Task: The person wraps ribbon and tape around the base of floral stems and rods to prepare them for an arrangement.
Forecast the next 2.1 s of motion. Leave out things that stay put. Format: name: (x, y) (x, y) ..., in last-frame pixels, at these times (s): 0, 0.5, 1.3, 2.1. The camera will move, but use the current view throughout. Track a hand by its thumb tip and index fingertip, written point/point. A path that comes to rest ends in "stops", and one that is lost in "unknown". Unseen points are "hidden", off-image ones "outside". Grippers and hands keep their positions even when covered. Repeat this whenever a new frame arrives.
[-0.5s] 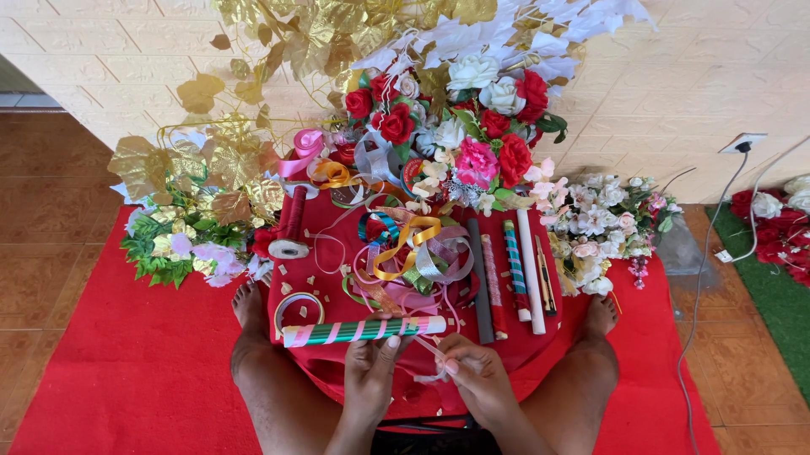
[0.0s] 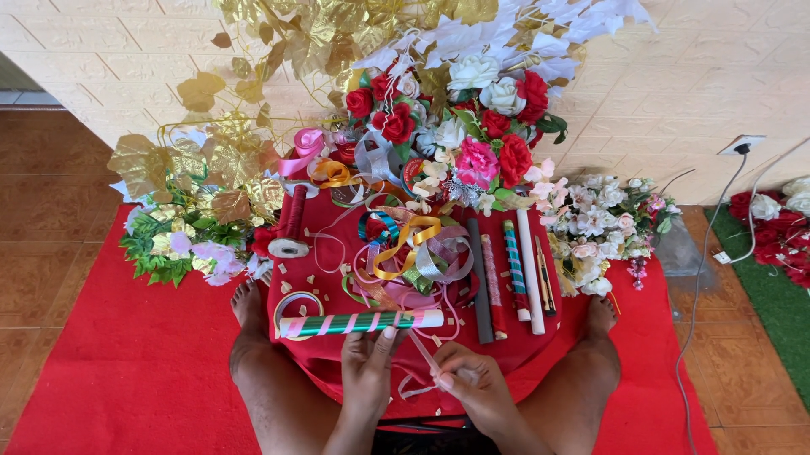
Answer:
green rod with pink spiral stripes: (361, 322) (357, 323) (375, 338) (386, 355)
thin pink ribbon: (429, 360) (410, 380) (450, 362) (444, 328)
left hand: (390, 331)/(388, 313) (385, 329)/(378, 315) (409, 349)/(412, 337) (415, 374)/(416, 352)
right hand: (438, 377)/(434, 374) (411, 402)/(409, 407) (460, 356)/(449, 338) (434, 331)/(438, 307)

